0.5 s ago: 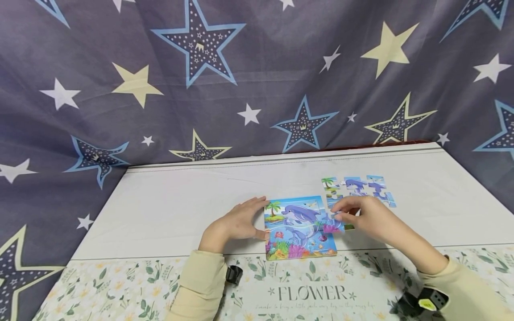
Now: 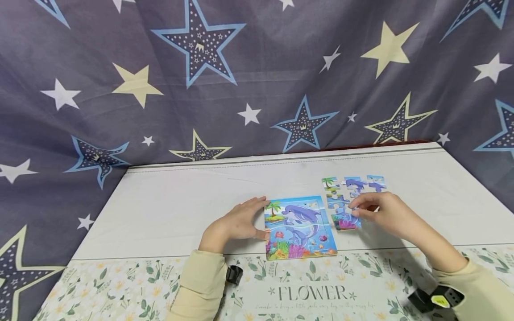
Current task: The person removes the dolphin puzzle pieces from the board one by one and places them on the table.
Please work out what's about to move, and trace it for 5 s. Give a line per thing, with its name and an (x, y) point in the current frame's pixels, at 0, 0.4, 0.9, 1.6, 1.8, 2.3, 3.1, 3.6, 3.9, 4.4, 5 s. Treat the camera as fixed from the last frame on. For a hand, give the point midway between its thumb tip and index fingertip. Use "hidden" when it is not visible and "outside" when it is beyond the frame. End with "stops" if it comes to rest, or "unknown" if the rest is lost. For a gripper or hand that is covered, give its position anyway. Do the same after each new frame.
puzzle piece with pink coral: (347, 218) (361, 215) (368, 218) stops
right hand: (344, 211) (357, 208) (363, 209) (362, 213) (362, 212) (358, 208) (328, 223) (312, 234) (310, 235) (312, 231) (315, 227)

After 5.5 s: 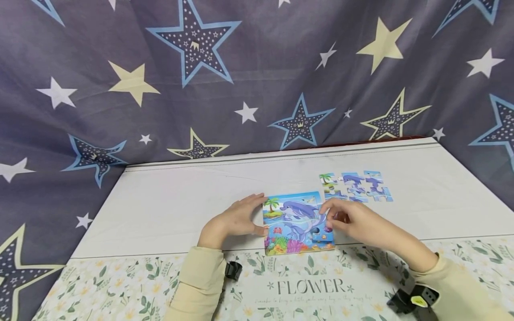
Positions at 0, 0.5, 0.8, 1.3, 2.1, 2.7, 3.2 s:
blue corner puzzle piece with fish: (323, 231) (332, 228) (342, 222) (355, 215) (380, 210) (391, 213) (392, 215)
right hand: (318, 218) (331, 217) (341, 212) (352, 206) (375, 198) (383, 202) (382, 203)

